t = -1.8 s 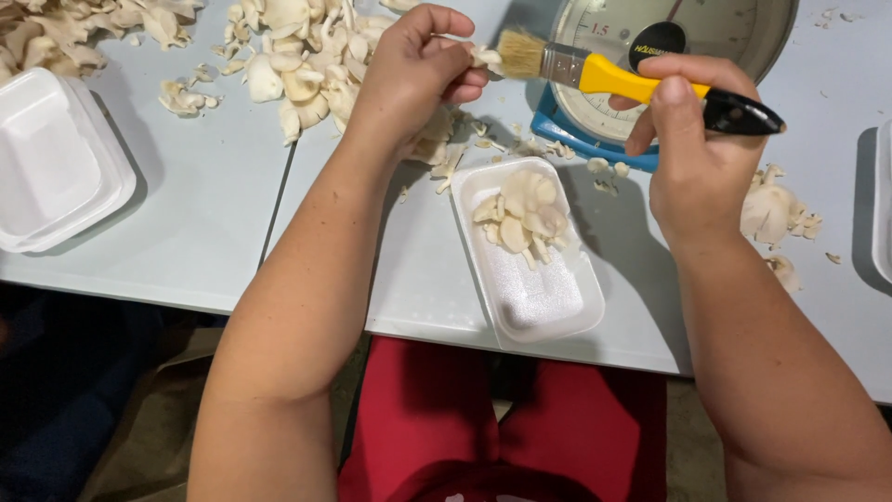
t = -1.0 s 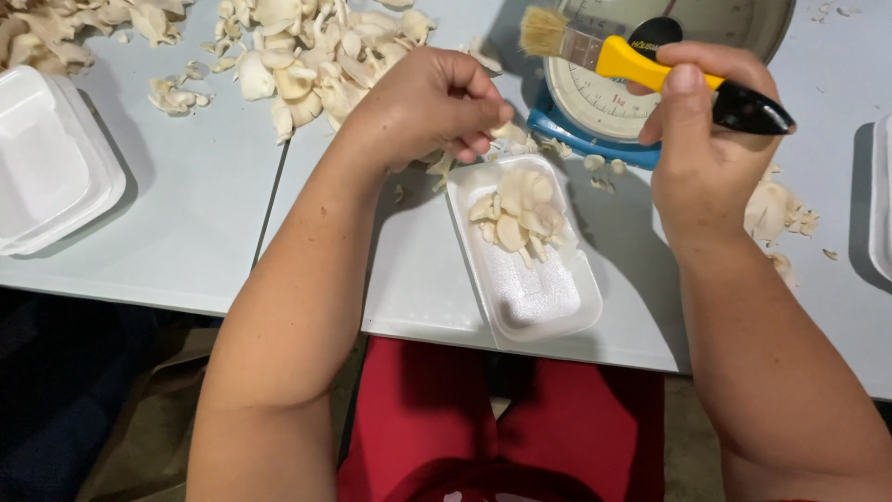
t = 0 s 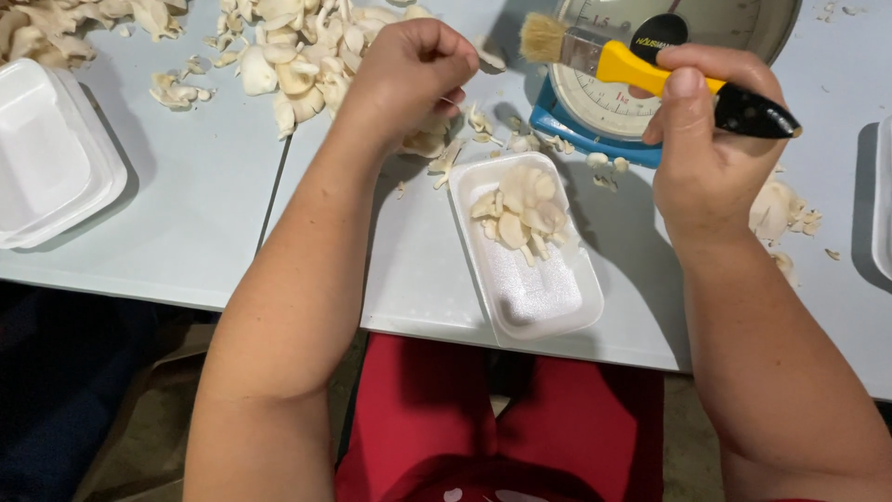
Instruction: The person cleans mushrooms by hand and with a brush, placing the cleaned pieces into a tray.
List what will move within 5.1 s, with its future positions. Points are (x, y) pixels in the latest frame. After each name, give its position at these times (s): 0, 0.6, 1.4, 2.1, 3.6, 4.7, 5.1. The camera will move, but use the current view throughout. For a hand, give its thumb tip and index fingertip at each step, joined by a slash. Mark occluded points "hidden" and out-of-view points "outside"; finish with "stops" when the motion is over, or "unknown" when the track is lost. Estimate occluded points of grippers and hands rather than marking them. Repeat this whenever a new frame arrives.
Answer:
yellow and black brush: (655, 77) (649, 81) (638, 85) (640, 87) (610, 97) (584, 114) (622, 91)
small cream oyster mushroom: (485, 67) (493, 70) hidden hidden (497, 268) stops
tiny oyster mushroom piece: hidden hidden hidden hidden (485, 63) (561, 133) (552, 186)
left hand: (469, 63)/(476, 68) (488, 65)/(495, 75) (481, 117)/(475, 148) (551, 257)/(562, 240) (493, 77)/(505, 66) (560, 143)/(569, 139) (551, 184)/(564, 188)
right hand: (689, 73)/(667, 62) (684, 75)/(662, 64) (652, 85)/(640, 68) (650, 86)/(641, 69) (639, 97)/(623, 82) (573, 121)/(572, 115) (619, 94)/(616, 93)

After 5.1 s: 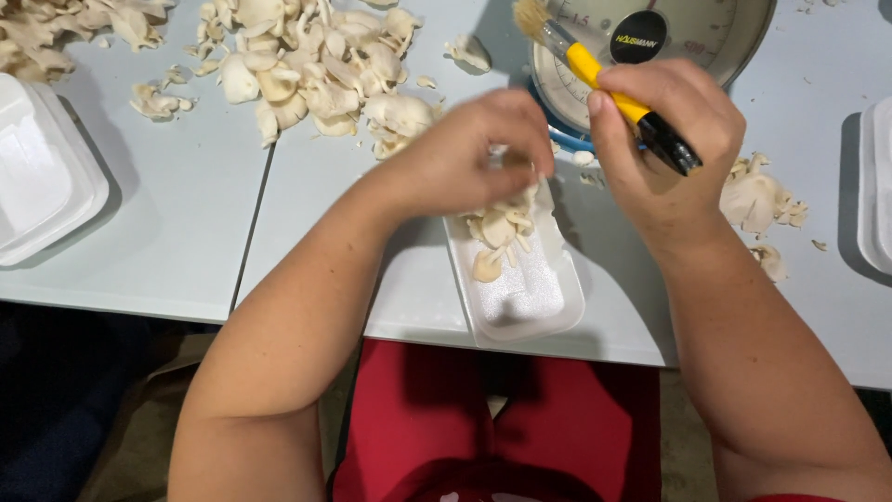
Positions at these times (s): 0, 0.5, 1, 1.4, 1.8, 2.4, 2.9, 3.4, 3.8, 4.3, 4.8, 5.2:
yellow and black brush: (604, 84) (602, 75) (616, 72) (630, 65) (595, 95) (621, 84) (616, 90) (603, 97) (607, 94) (603, 97) (608, 91) (617, 83)
small cream oyster mushroom: (486, 265) (486, 265) (500, 275) (489, 86) (466, 66) (474, 123) (476, 204) (481, 201) (481, 201) (481, 201) (481, 201) hidden
tiny oyster mushroom piece: (538, 181) (554, 209) stops
round-capped oyster mushroom: (468, 53) (468, 53) (468, 53) (468, 53) (468, 53) (468, 53) (468, 53) (481, 58) (486, 62) (486, 65) (479, 49) (471, 47)
left hand: (538, 179)/(550, 183) (505, 200)/(516, 209) (475, 243)/(477, 260) (460, 104)/(465, 106) (438, 88)/(435, 88) (431, 121)/(444, 128) (474, 219)/(475, 211) (454, 90)/(465, 92) (467, 94)/(468, 88) (487, 101)/(504, 77) (471, 69)/(472, 45) (464, 68)/(466, 20)
right hand: (601, 87)/(597, 86) (604, 95)/(597, 73) (612, 92)/(612, 82) (645, 75)/(625, 63) (606, 95)/(586, 90) (626, 86)/(610, 76) (619, 95)/(604, 82) (604, 101)/(591, 87) (608, 101)/(596, 87) (601, 108)/(592, 91) (627, 94)/(602, 86) (645, 84)/(614, 75)

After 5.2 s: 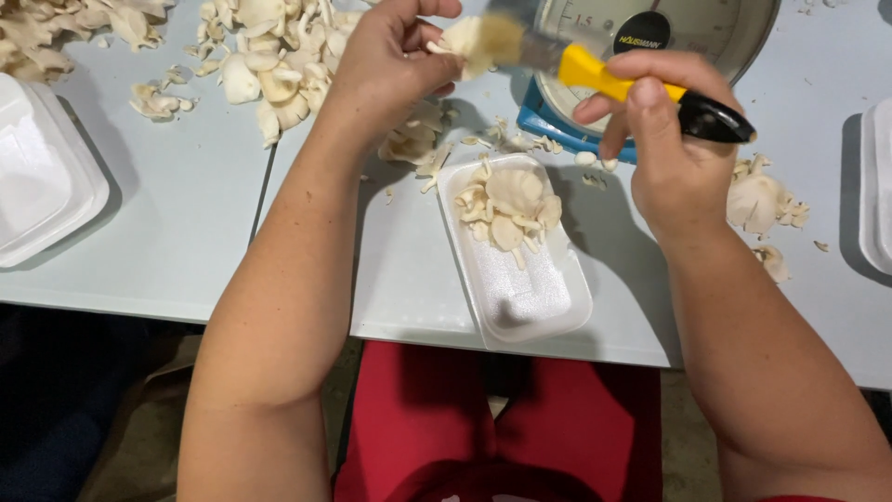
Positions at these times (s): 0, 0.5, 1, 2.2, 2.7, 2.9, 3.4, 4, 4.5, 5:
yellow and black brush: (613, 81) (586, 99) (571, 114) (605, 78) (610, 82) (608, 82) (582, 106) (624, 80) (623, 77) (609, 87)
round-capped oyster mushroom: (467, 45) (463, 44) (451, 37) (475, 38) (470, 27) (474, 39) (472, 42) (500, 119) (526, 190) (526, 190)
left hand: (460, 67)/(462, 18) (452, 22)/(460, 36) (439, 13)/(443, 43) (454, 39)/(460, 19) (442, 48)/(459, 35) (452, 38)/(459, 23) (437, 36)/(461, 39) (510, 212)/(550, 221) (403, 20)/(410, 25) (366, 54)/(370, 77)
right hand: (642, 82)/(611, 73) (598, 100)/(581, 89) (590, 141)/(573, 111) (610, 93)/(602, 68) (611, 92)/(602, 72) (608, 91)/(602, 70) (604, 122)/(588, 92) (626, 90)/(619, 68) (627, 89)/(620, 65) (613, 96)/(606, 77)

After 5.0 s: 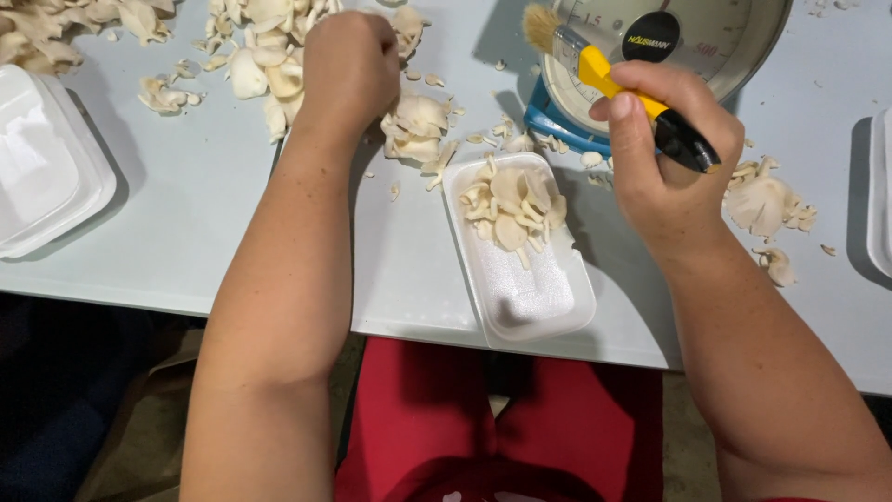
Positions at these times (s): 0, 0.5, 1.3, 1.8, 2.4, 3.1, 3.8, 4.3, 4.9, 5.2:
yellow and black brush: (619, 86) (581, 97) (591, 96) (592, 111) (612, 87) (636, 72) (635, 71) (576, 110) (594, 96) (586, 98)
pale oyster mushroom: hidden (475, 55) (466, 61) (448, 55) (487, 30) (491, 105) (496, 177) stops
curled oyster mushroom with stem: (415, 113) (415, 113) (415, 113) (415, 113) (415, 113) (415, 113) (440, 139) (454, 70) (454, 73) (449, 62)
left hand: (375, 52)/(378, 74) (455, 50)/(468, 43) (456, 57)/(476, 41) (445, 36)/(454, 17) (480, 57)/(494, 54) (524, 203)/(475, 202) (412, 121)/(452, 111) (438, 70)/(463, 44) (445, 104)/(474, 45) (439, 92)/(466, 36)
right hand: (623, 96)/(616, 77) (600, 107)/(582, 87) (608, 107)/(589, 84) (595, 109)/(582, 97) (646, 88)/(616, 73) (660, 75)/(642, 58) (657, 72)/(641, 55) (603, 112)/(579, 100) (616, 94)/(597, 81) (612, 94)/(590, 87)

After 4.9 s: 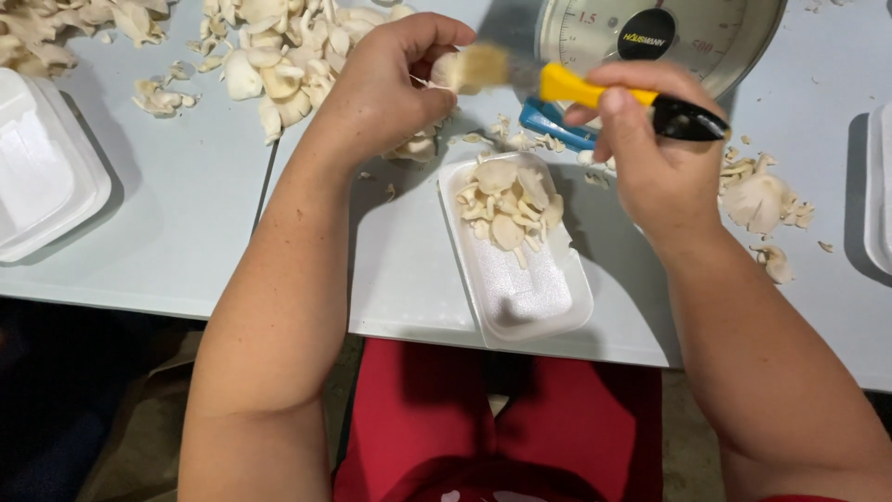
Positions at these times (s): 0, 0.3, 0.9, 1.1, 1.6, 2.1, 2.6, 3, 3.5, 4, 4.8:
yellow and black brush: (592, 93) (585, 96) (599, 91) (620, 75) (634, 73) (589, 101) (621, 74) (621, 87) (620, 86) (622, 84) (586, 98)
curled oyster mushroom with stem: (452, 71) (447, 60) (466, 45) (459, 37) (461, 55) (459, 74) (492, 141) (490, 176) (487, 216) (484, 254) (484, 254)
left hand: (443, 103)/(472, 43) (437, 90)/(463, 35) (445, 45)/(465, 51) (434, 47)/(459, 45) (436, 71)/(467, 67) (430, 83)/(468, 88) (474, 149)/(493, 144) (465, 245)/(492, 268) (501, 237)/(498, 228) (415, 84)/(432, 89) (440, 68)/(441, 52)
right hand: (615, 92)/(595, 78) (611, 92)/(589, 85) (633, 93)/(604, 77) (654, 85)/(629, 64) (675, 85)/(649, 61) (624, 101)/(597, 84) (638, 85)/(626, 62) (626, 91)/(618, 71) (626, 91)/(619, 71) (625, 86)/(618, 66) (619, 103)/(592, 85)

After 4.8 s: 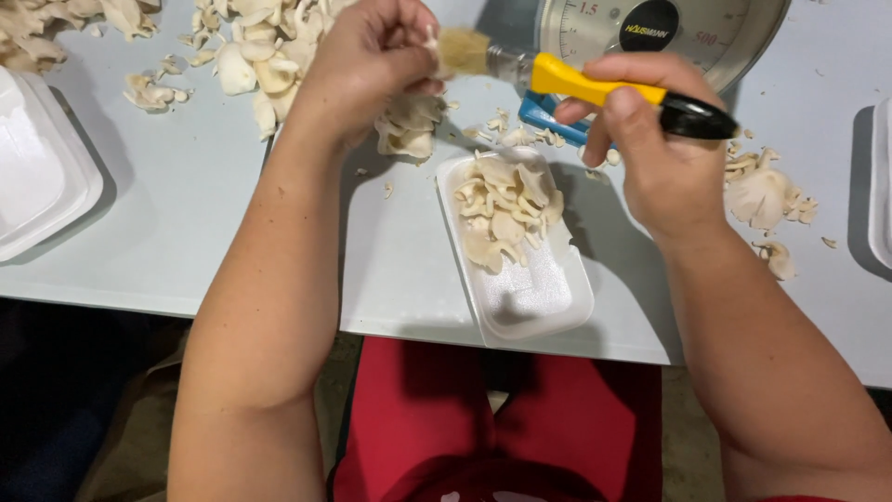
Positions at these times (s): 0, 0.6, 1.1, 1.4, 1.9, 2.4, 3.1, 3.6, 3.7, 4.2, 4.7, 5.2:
yellow and black brush: (585, 89) (605, 82) (577, 94) (623, 74) (622, 76) (601, 90) (591, 79) (596, 82) (588, 90) (583, 87) (586, 89) (620, 64)
small white oyster mushroom: (438, 52) (449, 50) (448, 41) (463, 65) hidden hidden hidden hidden hidden hidden hidden hidden
fan-shaped oyster mushroom: hidden hidden hidden hidden hidden hidden (448, 33) (452, 34) (449, 38) (448, 49) (443, 51) (470, 47)
left hand: (436, 60)/(438, 43) (443, 62)/(457, 33) (445, 52)/(453, 29) (473, 89)/(478, 86) (462, 129)/(478, 124) (336, 58)/(352, 48) (437, 35)/(440, 43) (434, 39)/(440, 32) (429, 40)/(442, 26) (448, 52)/(453, 11) (434, 51)/(446, 13) (459, 55)/(470, 37)
right hand: (619, 95)/(591, 76) (610, 90)/(597, 70) (593, 112)/(578, 86) (630, 78)/(616, 63) (623, 81)/(616, 62) (601, 94)/(593, 75) (620, 82)/(599, 66) (616, 86)/(595, 68) (601, 101)/(582, 76) (610, 99)/(589, 77) (599, 100)/(583, 80) (625, 74)/(615, 53)

